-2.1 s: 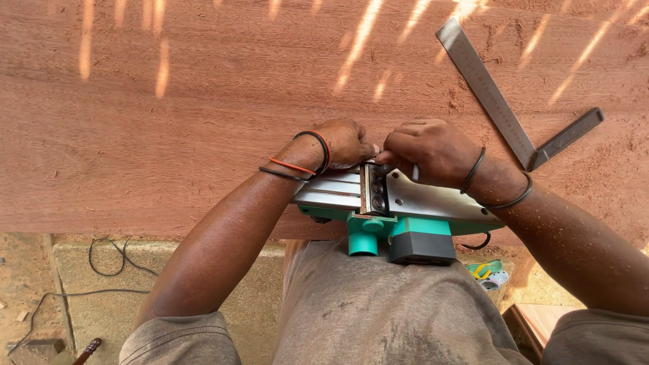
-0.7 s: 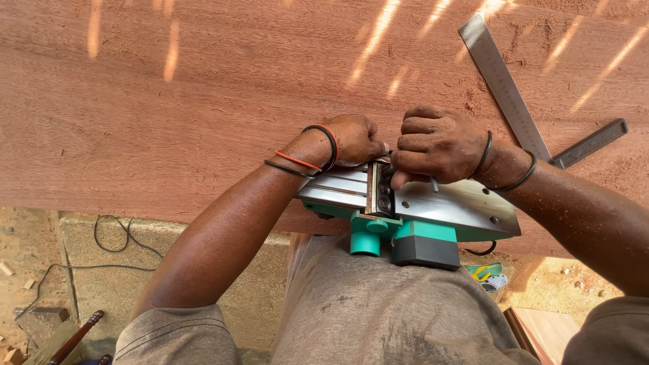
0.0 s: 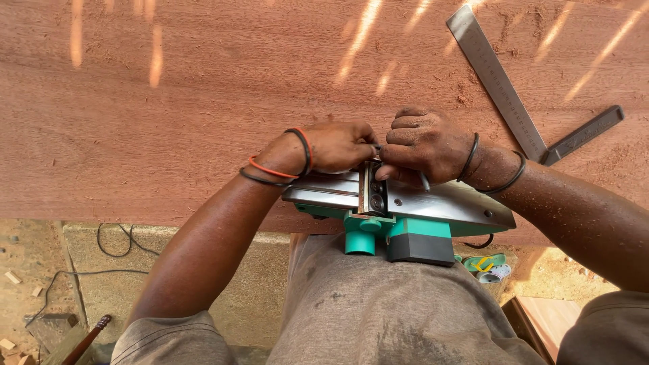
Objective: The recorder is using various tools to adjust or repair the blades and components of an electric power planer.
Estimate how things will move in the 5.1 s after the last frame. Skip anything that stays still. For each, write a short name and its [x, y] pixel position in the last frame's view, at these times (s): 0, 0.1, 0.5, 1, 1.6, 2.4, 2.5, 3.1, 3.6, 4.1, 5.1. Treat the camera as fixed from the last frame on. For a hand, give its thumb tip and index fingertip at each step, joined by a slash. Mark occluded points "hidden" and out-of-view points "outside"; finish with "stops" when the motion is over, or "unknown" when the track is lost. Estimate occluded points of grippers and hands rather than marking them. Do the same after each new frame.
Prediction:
T-handle socket wrench: [423, 178] [424, 179] [423, 178] [425, 179] [424, 176] [419, 172] [418, 171] [419, 171] [418, 170] [428, 205] [424, 211]
left hand: [372, 153]/[369, 146] [368, 165]/[379, 146] [343, 230]/[385, 156] [353, 231]/[378, 163] [352, 229]/[371, 159] [350, 225]/[383, 148] [351, 226]/[384, 147] [348, 226]/[382, 150] [347, 224]/[373, 155] [346, 225]/[377, 146] [342, 229]/[376, 148]
right hand: [381, 180]/[393, 159] [382, 179]/[396, 160] [381, 175]/[397, 159] [379, 165]/[398, 157] [380, 154]/[404, 155] [386, 149]/[403, 150] [388, 152]/[403, 149] [387, 149]/[403, 149] [384, 161]/[399, 148] [388, 202]/[396, 182] [391, 218]/[406, 193]

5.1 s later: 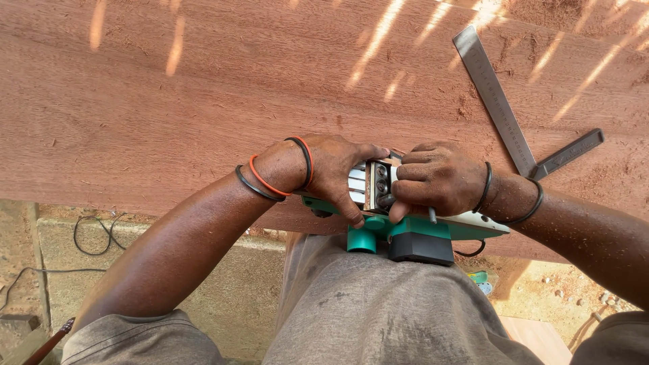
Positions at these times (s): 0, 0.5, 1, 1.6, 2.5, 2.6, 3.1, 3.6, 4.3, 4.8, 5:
T-handle socket wrench: [431, 213] [423, 210] [424, 206] [431, 205] [437, 211] [436, 213] [414, 192] stops
right hand: [399, 219]/[414, 195] [385, 190]/[403, 187] [387, 177]/[404, 181] [394, 197]/[416, 184] [399, 213]/[411, 188] [398, 215]/[413, 193] [385, 212]/[396, 191] [433, 223]/[407, 193] [426, 219]/[409, 190] stops

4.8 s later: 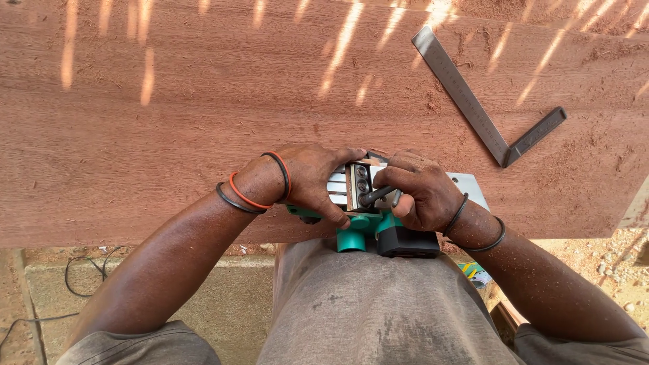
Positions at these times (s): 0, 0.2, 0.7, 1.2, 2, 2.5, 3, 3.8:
T-handle socket wrench: [385, 191] [385, 190] [390, 193] [383, 160] [378, 159] [372, 162] [373, 162] [378, 160]
right hand: [395, 210]/[383, 188] [395, 210]/[381, 186] [400, 215]/[380, 193] [390, 175]/[373, 164] [380, 162]/[372, 161] [374, 147]/[377, 158] [372, 145]/[378, 156] [382, 168]/[378, 158]

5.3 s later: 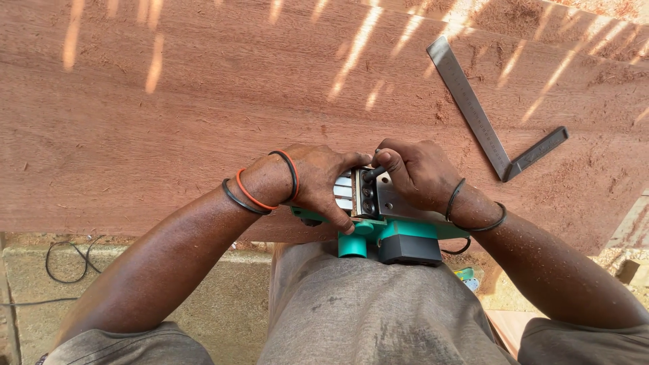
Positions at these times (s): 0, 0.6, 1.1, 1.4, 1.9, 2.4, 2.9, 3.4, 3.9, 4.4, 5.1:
T-handle socket wrench: [378, 169] [380, 167] [395, 191] [398, 206] [387, 202] [386, 197] [398, 167] [383, 168] [374, 170] [385, 169] [380, 183]
right hand: [378, 155]/[380, 163] [382, 151]/[385, 159] [410, 203]/[389, 190] [408, 233]/[384, 204] [400, 221]/[379, 202] [392, 216]/[381, 198] [413, 181]/[392, 168] [389, 176]/[377, 167] [376, 150]/[376, 163] [397, 163]/[389, 165] [379, 155]/[380, 178]

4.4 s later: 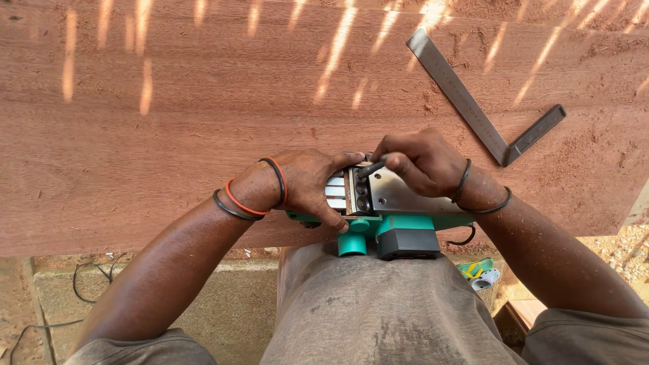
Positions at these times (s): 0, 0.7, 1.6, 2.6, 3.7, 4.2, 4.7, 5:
T-handle socket wrench: [375, 166] [375, 180] [382, 180] [373, 184] [380, 180] [393, 180] [386, 186] [376, 183]
right hand: [385, 159]/[380, 161] [370, 153]/[375, 175] [395, 139]/[383, 170] [376, 170]/[381, 177] [384, 198]/[374, 174] [398, 204]/[376, 186] [394, 208]/[370, 191] [387, 197]/[365, 185]

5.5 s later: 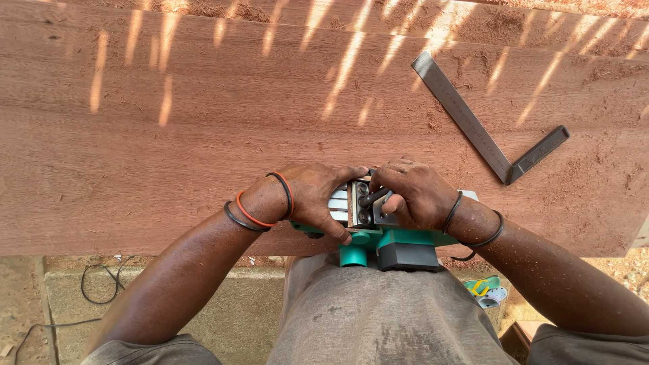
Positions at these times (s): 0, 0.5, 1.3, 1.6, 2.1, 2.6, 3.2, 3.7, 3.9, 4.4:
T-handle socket wrench: [378, 194] [378, 194] [381, 196] [389, 182] [380, 181] [372, 182] [373, 182] [374, 182] [374, 183] [385, 193]
right hand: [381, 208]/[378, 190] [380, 203]/[381, 189] [389, 205]/[383, 192] [397, 198]/[385, 181] [385, 194]/[374, 181] [374, 167]/[376, 174] [376, 164]/[381, 172] [376, 163]/[380, 174] [373, 162]/[380, 174] [393, 202]/[385, 190]

